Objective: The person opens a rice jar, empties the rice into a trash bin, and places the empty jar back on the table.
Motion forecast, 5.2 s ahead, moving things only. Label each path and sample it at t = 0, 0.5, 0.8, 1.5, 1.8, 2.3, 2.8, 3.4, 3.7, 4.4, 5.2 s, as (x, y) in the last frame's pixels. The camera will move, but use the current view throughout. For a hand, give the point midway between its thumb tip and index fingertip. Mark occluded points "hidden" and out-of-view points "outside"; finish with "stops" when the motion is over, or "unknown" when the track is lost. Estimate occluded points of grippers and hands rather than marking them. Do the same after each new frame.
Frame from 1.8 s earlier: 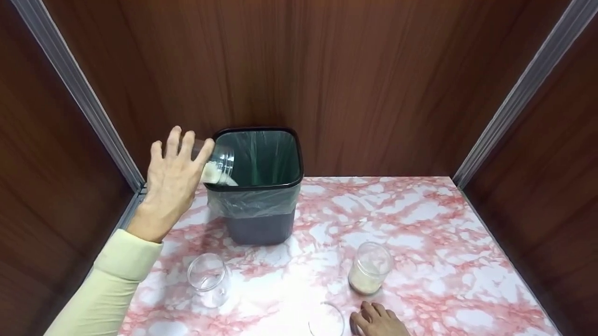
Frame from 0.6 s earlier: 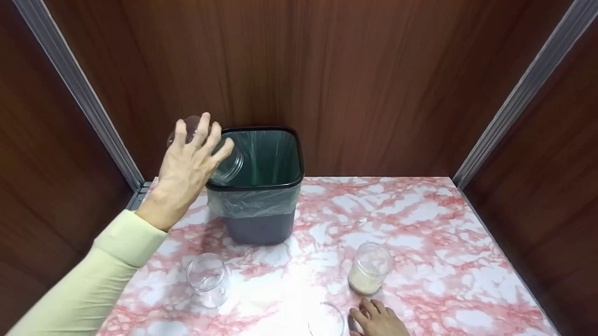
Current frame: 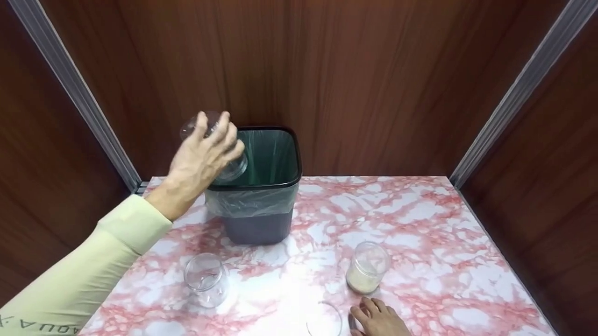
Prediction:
clear plastic jar: (215, 147) (213, 141) (214, 147) (213, 146) (215, 148) (212, 152) (217, 170) (235, 215) (252, 241) (261, 274) (253, 282)
left hand: (223, 152) (224, 147) (224, 150) (223, 151) (216, 153) (215, 151) (224, 171) (242, 215) (256, 239) (264, 272) (254, 282)
right hand: (355, 318) (354, 322) (353, 322) (354, 319) (357, 313) (358, 302) (361, 294) (368, 273) (364, 264) (361, 256) (361, 255)

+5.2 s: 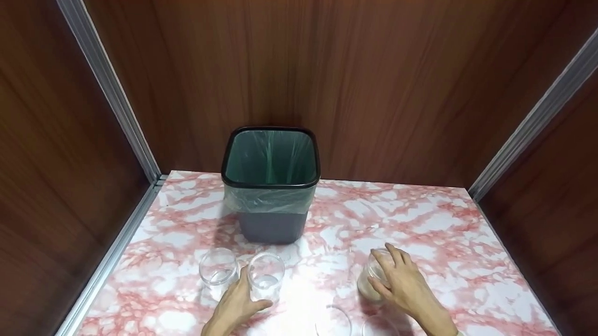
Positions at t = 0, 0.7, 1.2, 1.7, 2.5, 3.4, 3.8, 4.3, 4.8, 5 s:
clear plastic jar: (377, 275) (378, 275) (377, 276) (368, 273) (354, 287) (339, 291) (343, 312) (332, 292) (339, 297) (341, 297)
clear round jar lid: (384, 264) (384, 265) (386, 264) (382, 262) (365, 280) (359, 290) (359, 314) (357, 294) stops
left hand: (267, 280) (264, 270) (278, 263) (316, 273) (358, 287) (352, 287) (350, 305) (346, 289) stops
right hand: (375, 261) (374, 259) (377, 257) (374, 253) (355, 272) (351, 279) (345, 312) (352, 278) (344, 298) (349, 281)

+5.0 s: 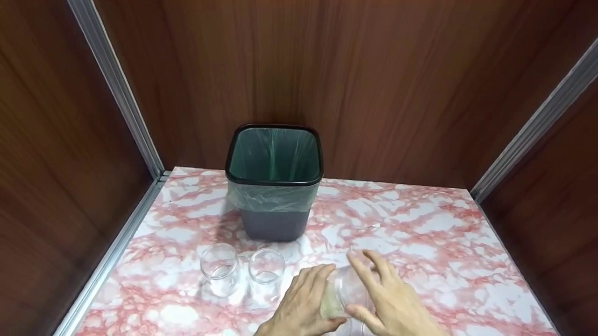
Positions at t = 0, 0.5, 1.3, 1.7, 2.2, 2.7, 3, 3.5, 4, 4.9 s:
clear plastic jar: (342, 294) (336, 289) (335, 291) (336, 292) (331, 290) (329, 275) (313, 255) (273, 218) (236, 190) (219, 166)
clear round jar lid: (356, 290) (363, 290) (360, 292) (356, 291) (358, 290) (372, 281) (389, 281) (408, 301) (424, 325) (426, 330)
left hand: (347, 289) (346, 286) (341, 290) (340, 289) (340, 288) (334, 274) (317, 253) (278, 217) (242, 190) (225, 167)
right hand: (351, 278) (352, 277) (351, 273) (349, 281) (348, 280) (371, 271) (385, 271) (403, 290) (413, 319) (414, 325)

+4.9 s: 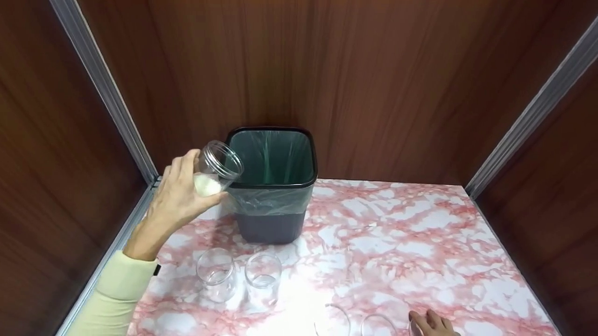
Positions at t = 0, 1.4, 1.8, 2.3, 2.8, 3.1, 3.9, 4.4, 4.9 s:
clear plastic jar: (211, 171) (216, 159) (216, 158) (216, 159) (221, 160) (220, 160) (224, 158) (225, 157) (229, 156)
left hand: (217, 172) (223, 159) (226, 158) (226, 158) (229, 156) (228, 156) (230, 150) (231, 153) (234, 157)

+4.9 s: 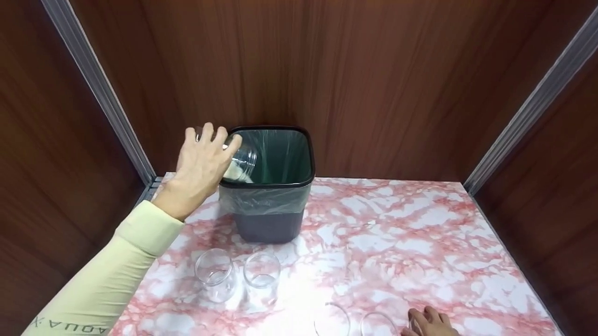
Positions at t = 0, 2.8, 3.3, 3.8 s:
clear plastic jar: (225, 156) hidden hidden (243, 173)
right hand: (409, 319) (239, 128) (250, 137) unknown

